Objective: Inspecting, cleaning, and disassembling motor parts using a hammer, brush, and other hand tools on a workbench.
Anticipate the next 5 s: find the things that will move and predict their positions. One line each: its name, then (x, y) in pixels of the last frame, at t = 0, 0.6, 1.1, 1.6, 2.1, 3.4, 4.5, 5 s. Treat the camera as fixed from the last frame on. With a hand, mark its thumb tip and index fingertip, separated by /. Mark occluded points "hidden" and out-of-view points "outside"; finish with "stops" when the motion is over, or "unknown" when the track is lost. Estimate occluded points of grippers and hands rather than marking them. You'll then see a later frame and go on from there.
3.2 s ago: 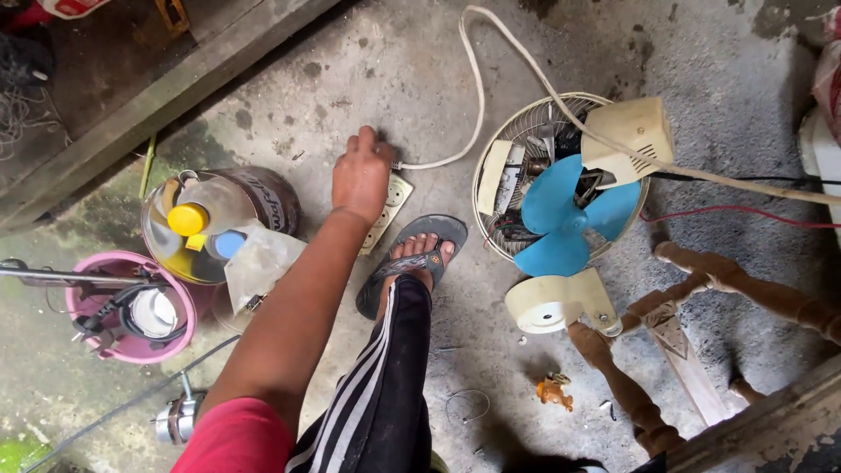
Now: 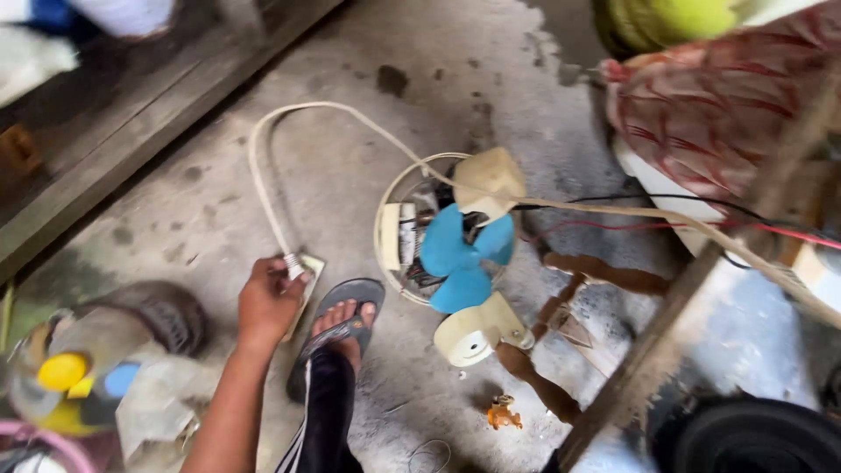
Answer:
white power plug with cord: (292, 267) (300, 264) (305, 288) (310, 315) stops
rusty electric motor with grinding disc: hidden outside outside outside outside outside outside (762, 459)
left hand: (309, 276)/(289, 267) (306, 278)/(286, 267) (413, 371)/(409, 332) outside outside outside outside outside

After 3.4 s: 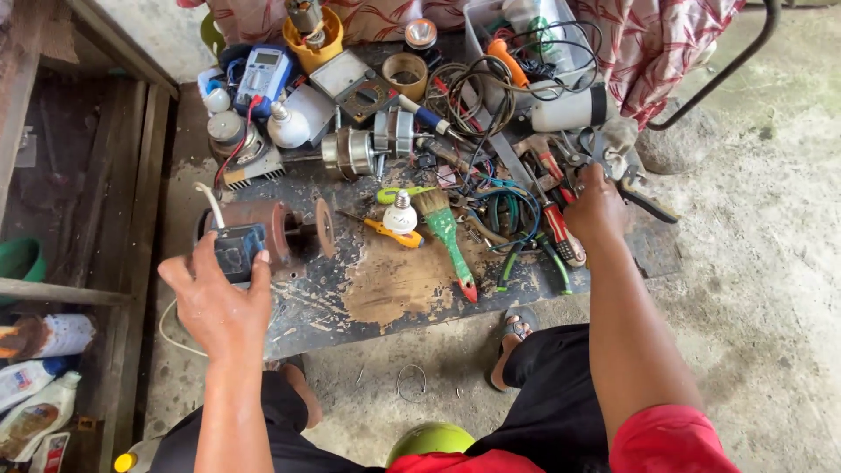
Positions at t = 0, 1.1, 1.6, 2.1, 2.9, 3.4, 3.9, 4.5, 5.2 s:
rusty electric motor with grinding disc: (258, 239) (252, 244) (255, 238) (253, 241) (250, 241) (243, 251) (222, 253) (229, 261) (228, 264)
red-handled claw hammer: (552, 168) (589, 195) (642, 190) (679, 194) (664, 210) (446, 209) (323, 218) stops
left hand: (259, 259)/(213, 241) (247, 275)/(207, 243) (239, 251)/(201, 248) (231, 246)/(200, 248) (236, 238)/(201, 250) (213, 242)/(182, 244) (198, 242)/(172, 237) (209, 248)/(184, 242) (203, 253)/(174, 248)
right hand: (582, 215)/(581, 181) (606, 232)/(615, 220) (670, 238)/(668, 216) (713, 228)/(710, 203) (701, 268)/(700, 258) (446, 237)/(445, 222) (336, 222)/(337, 193) (338, 230)/(334, 199) (334, 230)/(327, 205)

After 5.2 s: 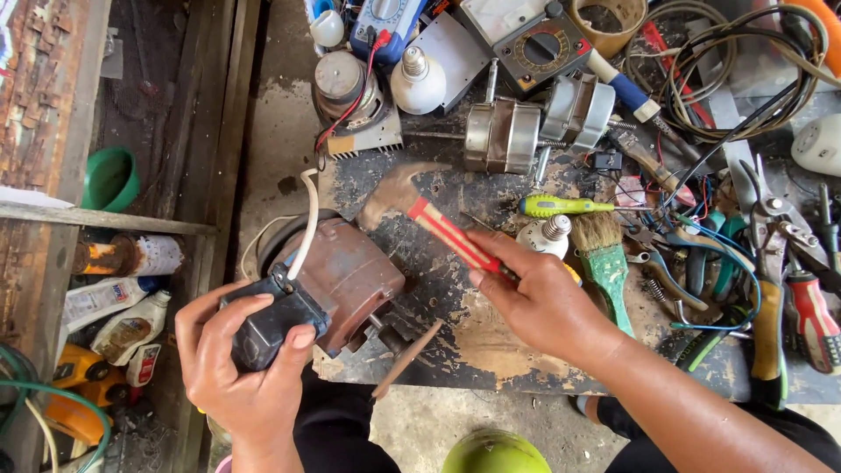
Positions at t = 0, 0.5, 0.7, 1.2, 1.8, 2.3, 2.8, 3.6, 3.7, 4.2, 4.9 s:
rusty electric motor with grinding disc: (326, 286) (337, 288) (338, 295) (332, 298) (321, 293) (331, 261) (340, 276) (353, 324) (356, 312) (347, 283) (255, 295)
red-handled claw hammer: (453, 236) (483, 202) (475, 210) (459, 226) (479, 231) (487, 225) (574, 203) (719, 415) (691, 444) (501, 420) (441, 370)
left hand: (307, 322)/(269, 300) (313, 335)/(278, 308) (318, 330)/(282, 305) (314, 330)/(281, 308) (244, 321)/(223, 319) (316, 274)/(262, 263) (331, 276)/(285, 275) (375, 363)/(353, 295) (379, 347)/(349, 284) (366, 287)/(326, 210) (231, 249)/(168, 209)
right hand: (476, 280)/(465, 231) (482, 256)/(483, 210) (481, 261)/(481, 216) (469, 273)/(462, 228) (498, 271)/(486, 230) (503, 267)/(499, 222) (579, 253)/(585, 200) (692, 426)/(738, 408) (668, 456)/(709, 432) (496, 442)/(502, 430) (436, 389)/(418, 375)

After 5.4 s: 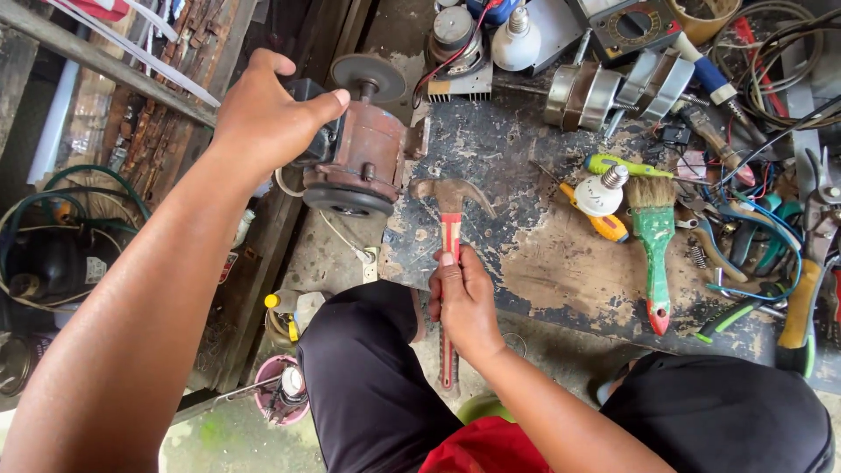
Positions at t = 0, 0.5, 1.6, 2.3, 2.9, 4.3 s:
rusty electric motor with grinding disc: (357, 151) (356, 152) (366, 172) (368, 181) (376, 189) (374, 193)
red-handled claw hammer: (449, 263) (446, 261) (469, 242) (464, 234) (447, 248) (485, 248)
left hand: (344, 98)/(291, 67) (343, 105)/(285, 69) (364, 133)/(303, 82) (371, 145)/(312, 87) (379, 154)/(330, 91) (375, 174)/(342, 102)
right hand: (448, 256)/(437, 265) (444, 257)/(436, 273) (448, 252)/(455, 252) (445, 242)/(448, 244) (436, 261)/(441, 259) (474, 236)/(466, 257)

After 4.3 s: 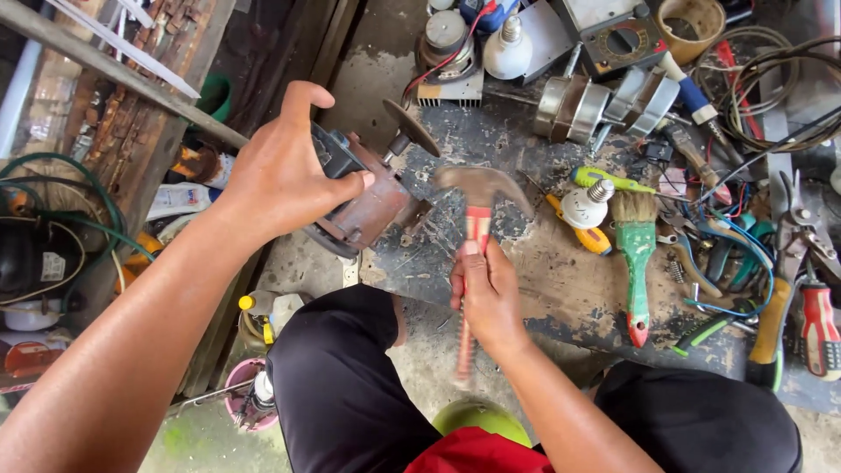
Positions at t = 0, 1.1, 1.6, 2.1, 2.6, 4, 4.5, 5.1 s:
rusty electric motor with grinding disc: (364, 197) (379, 190) (379, 196) (378, 198) (375, 191) (415, 176) stops
red-handled claw hammer: (474, 256) (475, 226) (471, 230) (480, 251) (481, 277) (561, 266) (793, 312) (821, 291)
left hand: (366, 178)/(333, 101) (387, 194)/(366, 116) (386, 199)/(360, 125) (382, 194)/(353, 128) (379, 177)/(336, 115) (395, 229)/(435, 176) (394, 227)/(412, 157) (391, 226)/(412, 157)
right hand: (464, 244)/(455, 264) (460, 224)/(461, 208) (455, 224)/(453, 212) (469, 250)/(461, 234) (471, 266)/(468, 265) (560, 247)/(560, 228) (773, 306)/(797, 270) outside

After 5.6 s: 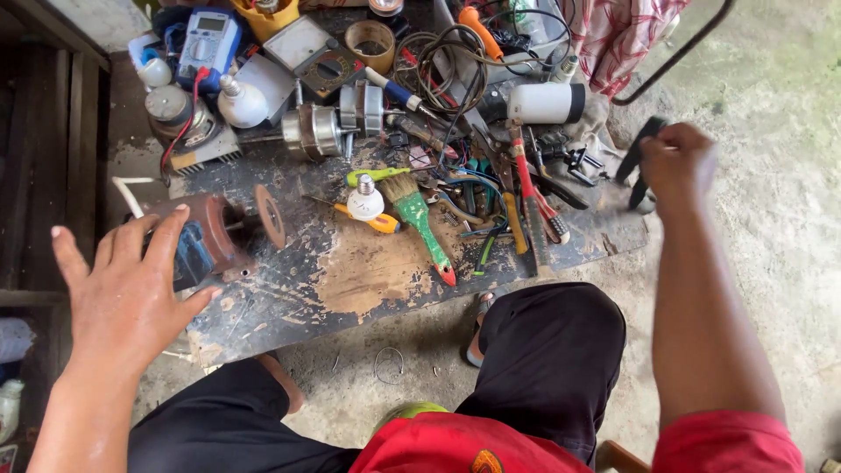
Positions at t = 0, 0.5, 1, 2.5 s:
rusty electric motor with grinding disc: (200, 242) (182, 243) stops
black rubber strap: (640, 158) (536, 133) (306, 387) outside
left hand: (209, 295)/(182, 208) (263, 308)/(238, 269) (335, 372)/(327, 366) (241, 363)/(250, 322)
right hand: (648, 147)/(652, 143) (545, 108)/(548, 109) (349, 359)/(338, 333) (364, 340)/(359, 319)

